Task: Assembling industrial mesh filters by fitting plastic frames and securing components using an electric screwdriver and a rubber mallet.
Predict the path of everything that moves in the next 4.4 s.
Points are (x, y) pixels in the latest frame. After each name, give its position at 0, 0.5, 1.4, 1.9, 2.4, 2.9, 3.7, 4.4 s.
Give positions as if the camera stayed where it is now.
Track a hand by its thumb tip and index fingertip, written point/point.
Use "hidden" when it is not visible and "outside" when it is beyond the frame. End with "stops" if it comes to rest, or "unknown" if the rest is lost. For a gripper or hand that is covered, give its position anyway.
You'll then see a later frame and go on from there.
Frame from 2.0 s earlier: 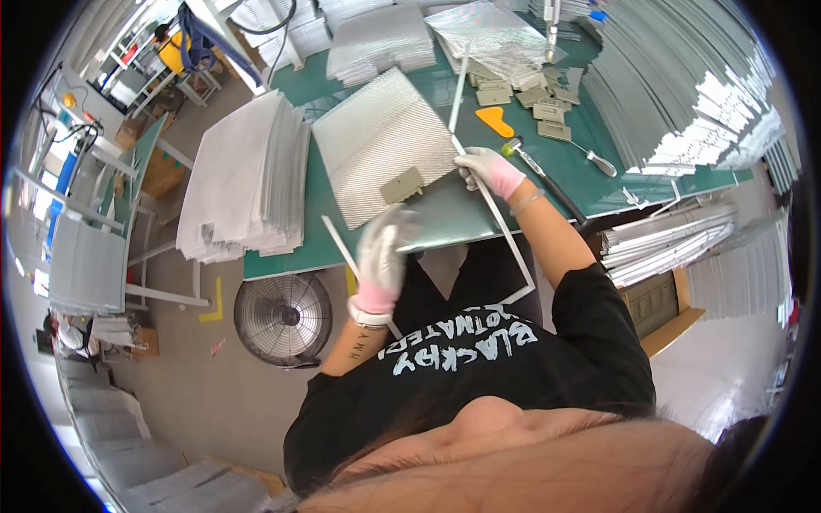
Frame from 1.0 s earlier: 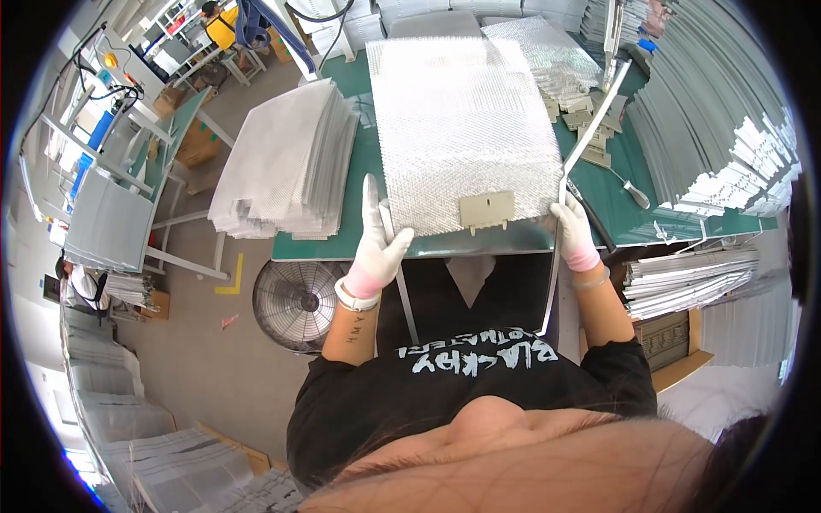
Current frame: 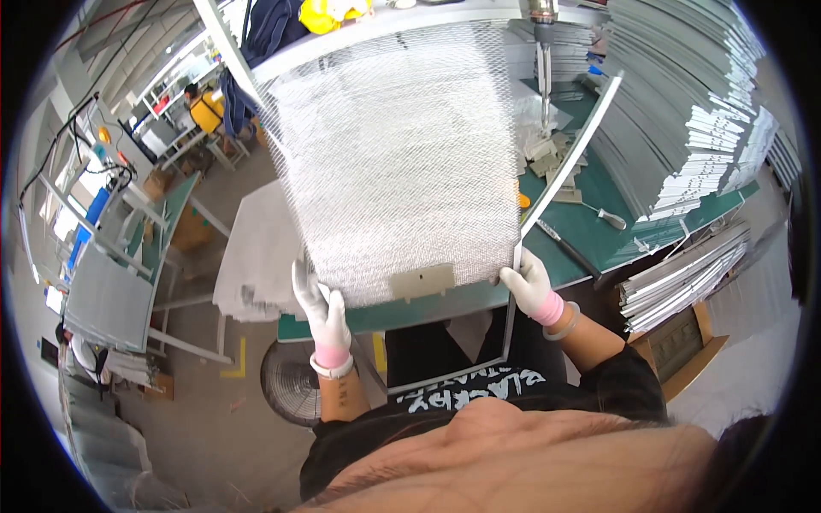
silver mesh filter panel with latch: (400, 167) (395, 91) (402, 101) (423, 136) (413, 151) (437, 232) (458, 277) (467, 344)
silver folding filter frame: (511, 314) (532, 241) (532, 229) (532, 222) (529, 226) (543, 212) (545, 230) (537, 273)
left hand: (339, 293)/(295, 261) (359, 201)/(336, 176) (368, 227)/(337, 202) (381, 250)/(360, 218) (348, 225)/(322, 199) (386, 273)/(374, 261) (383, 316)/(397, 298) (427, 309)/(448, 295)
right hand: (505, 270)/(495, 257) (517, 162)/(515, 151) (524, 185)/(522, 153) (527, 201)/(522, 178) (523, 174)/(526, 161) (512, 243)/(510, 230) (558, 232)/(550, 230) (599, 309)/(572, 309)

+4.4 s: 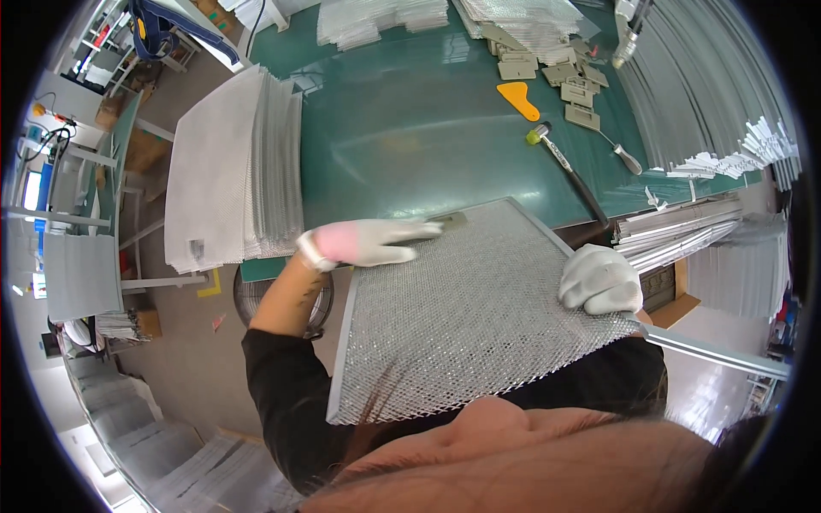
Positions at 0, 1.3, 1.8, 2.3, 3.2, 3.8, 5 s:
silver mesh filter panel with latch: (462, 314) (429, 168) (415, 134) (418, 146) (421, 170) (412, 190) (394, 188)
silver folding filter frame: (552, 237) (552, 170) (538, 157) (542, 158) (549, 175) (543, 198) (536, 195)
left hand: (408, 249)/(432, 227) (294, 194)/(202, 154) (395, 215)/(313, 196) (353, 217)/(306, 169) (281, 168)/(243, 137) (297, 172)/(275, 152) (260, 153)/(230, 138)
right hand: (623, 328)/(591, 309) (564, 124)/(558, 107) (557, 75)/(553, 71) (572, 87)/(564, 76) (565, 117)/(550, 65) (476, 137)/(384, 120) (462, 117)/(376, 98)

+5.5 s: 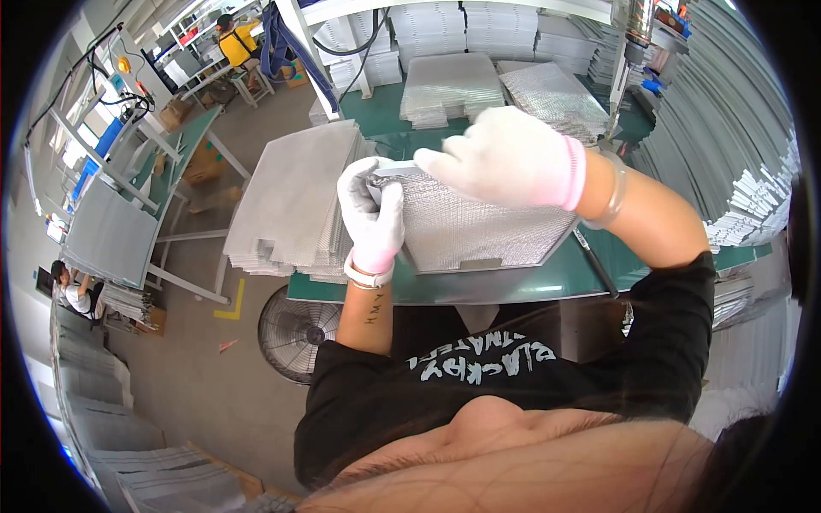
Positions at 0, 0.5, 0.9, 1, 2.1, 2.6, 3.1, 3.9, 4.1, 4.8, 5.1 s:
silver mesh filter panel with latch: (475, 228) (465, 227) (469, 232) (469, 232) (471, 210) (566, 178) (479, 175) (483, 176) (488, 176) (487, 170) (484, 166)
silver folding filter frame: (562, 237) (559, 233) (560, 237) (561, 239) (557, 239) (583, 171) (473, 146) (480, 152) (485, 151) (487, 140) (485, 137)
yellow-faced mallet with black handle: (590, 254) (590, 254) (590, 254) (590, 254) (590, 254) (578, 249) (711, 191) (679, 179) (637, 210) (608, 230) (608, 230)
orange electric screwdriver with gray screw feeder: (635, 32) (635, 32) (635, 32) (635, 32) (635, 32) (635, 32) (635, 32) (635, 32) (635, 32) (652, 79) (633, 72)
left hand: (392, 184)/(366, 159) (399, 187)/(371, 162) (403, 197)/(384, 174) (397, 193)/(386, 177) (406, 196)/(372, 167) (524, 146)/(553, 130) (565, 199)/(573, 168) (576, 196)/(560, 188) (578, 195)/(561, 185) (582, 185)/(568, 180) (583, 179)/(571, 175)
right hand: (464, 165)/(439, 151) (467, 175)/(464, 155) (431, 190)/(437, 172) (446, 187)/(452, 171) (508, 173)/(506, 146) (584, 274)/(593, 265) (697, 256)/(710, 210) (684, 241)/(690, 194) (661, 258)/(669, 209) outside outside

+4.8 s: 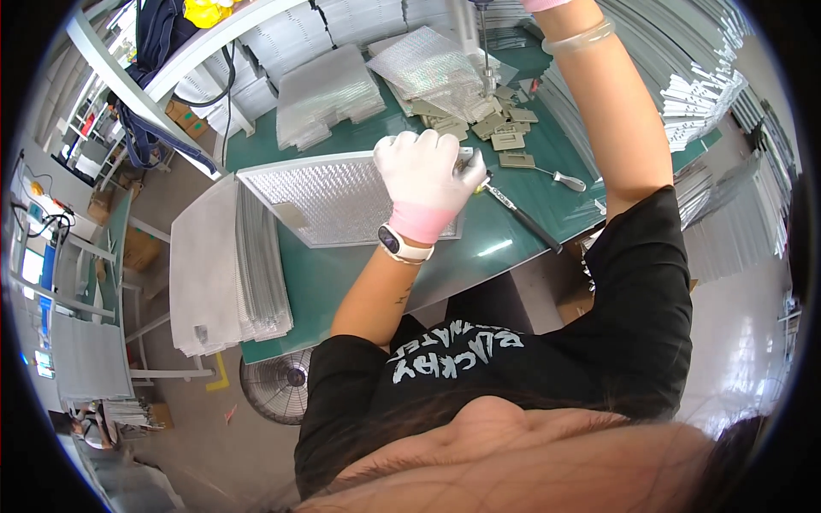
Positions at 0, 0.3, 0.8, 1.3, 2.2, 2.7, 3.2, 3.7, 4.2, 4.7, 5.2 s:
silver mesh filter panel with latch: (344, 199) (342, 198) (343, 198) (309, 200) (333, 206) (409, 301) (427, 302) stops
silver folding filter frame: (344, 156) (341, 153) (344, 153) (285, 178) (330, 205) (405, 266) (447, 249) stops
orange electric screwdriver with gray screw feeder: (472, 19) (423, 33) (406, 40) (407, 52) (469, 55) (432, 102) (466, 134) (482, 125) (459, 141) (466, 129) (470, 132)
left hand: (471, 158)/(451, 161) (470, 153)/(452, 154) (471, 163)/(459, 154) (471, 178)/(468, 161) (447, 242)/(433, 242) (393, 316)/(353, 258) (372, 222)/(381, 168) (357, 270)/(361, 207) (347, 273)/(370, 163) (329, 282)/(357, 132) (341, 237)/(361, 115)
right hand: outside outside outside outside outside outside (489, 97)/(466, 97) (530, 56)/(510, 63) (502, 88)/(488, 91) (528, 59)/(489, 79) (558, 97)/(527, 40)

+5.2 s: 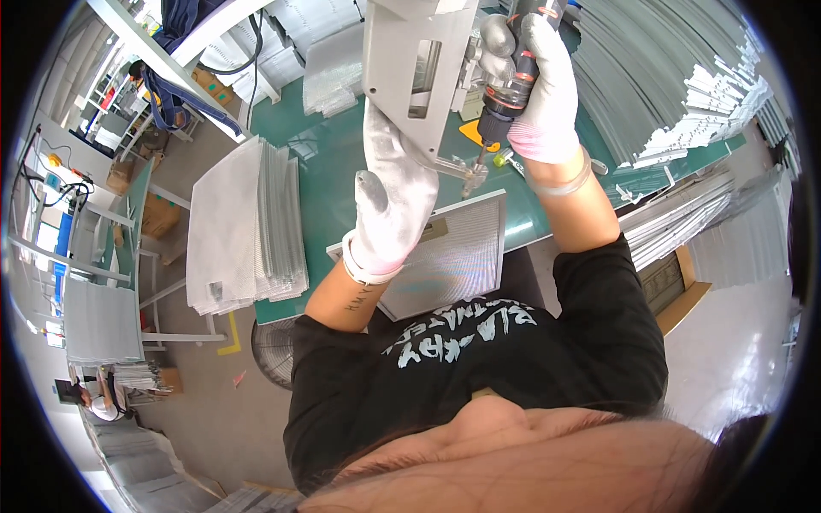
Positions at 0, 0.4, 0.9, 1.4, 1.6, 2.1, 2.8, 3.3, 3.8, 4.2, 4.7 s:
orange electric screwdriver with gray screw feeder: (481, 64) (488, 52) (507, 40) (517, 43) (509, 52) (492, 65) (541, 108) (530, 149) (532, 143) (533, 143) (520, 162)
left hand: (361, 179)/(387, 74) (375, 193)/(411, 102) (367, 179)/(410, 88) (374, 171)/(421, 94) (366, 170)/(416, 97) (378, 159)/(425, 100) (481, 134)/(440, 60) (419, 129)/(426, 94) (428, 145)/(426, 109) (442, 152)/(429, 114) (424, 168)/(418, 128)
right hand: (576, 62)/(545, 6) outside outside (623, 1)/outside outside outside (560, 81)/(524, 31) (528, 149)/(519, 108) (541, 119)/(521, 78) (535, 124)/(527, 92) (523, 159)/(516, 112)

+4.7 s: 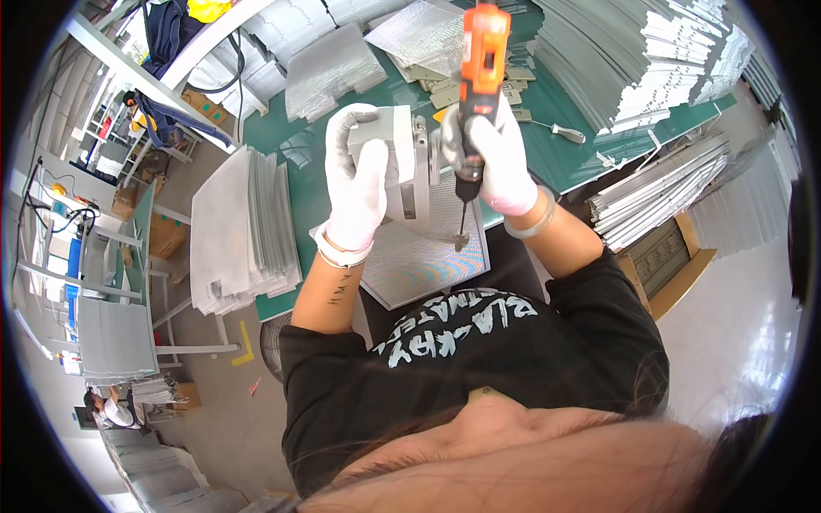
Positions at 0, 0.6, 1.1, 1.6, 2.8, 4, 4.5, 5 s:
silver mesh filter panel with latch: (421, 256) (421, 256) (421, 256) (421, 256) (414, 257) (333, 236) stops
silver folding filter frame: (485, 244) (485, 244) (485, 244) (485, 244) (410, 231) (355, 207) stops
orange electric screwdriver with gray screw feeder: (467, 128) (476, 123) (474, 116) (477, 89) (483, 76) (517, 170) (512, 173) (505, 174)
left hand: (378, 145)/(369, 110) (399, 163)/(381, 114) (392, 136)/(358, 81) (392, 105)/(357, 50) (397, 249)/(381, 239) (469, 284)/(457, 206) (429, 249)/(441, 240) (421, 241)/(422, 235)
right hand: (468, 124)/(459, 84) (478, 106)/(464, 73) (479, 109)/(460, 87) (509, 50)/(484, 39) (502, 31)/(487, 23) (568, 171)/(484, 131) (550, 178)/(485, 135) (539, 178)/(480, 135)

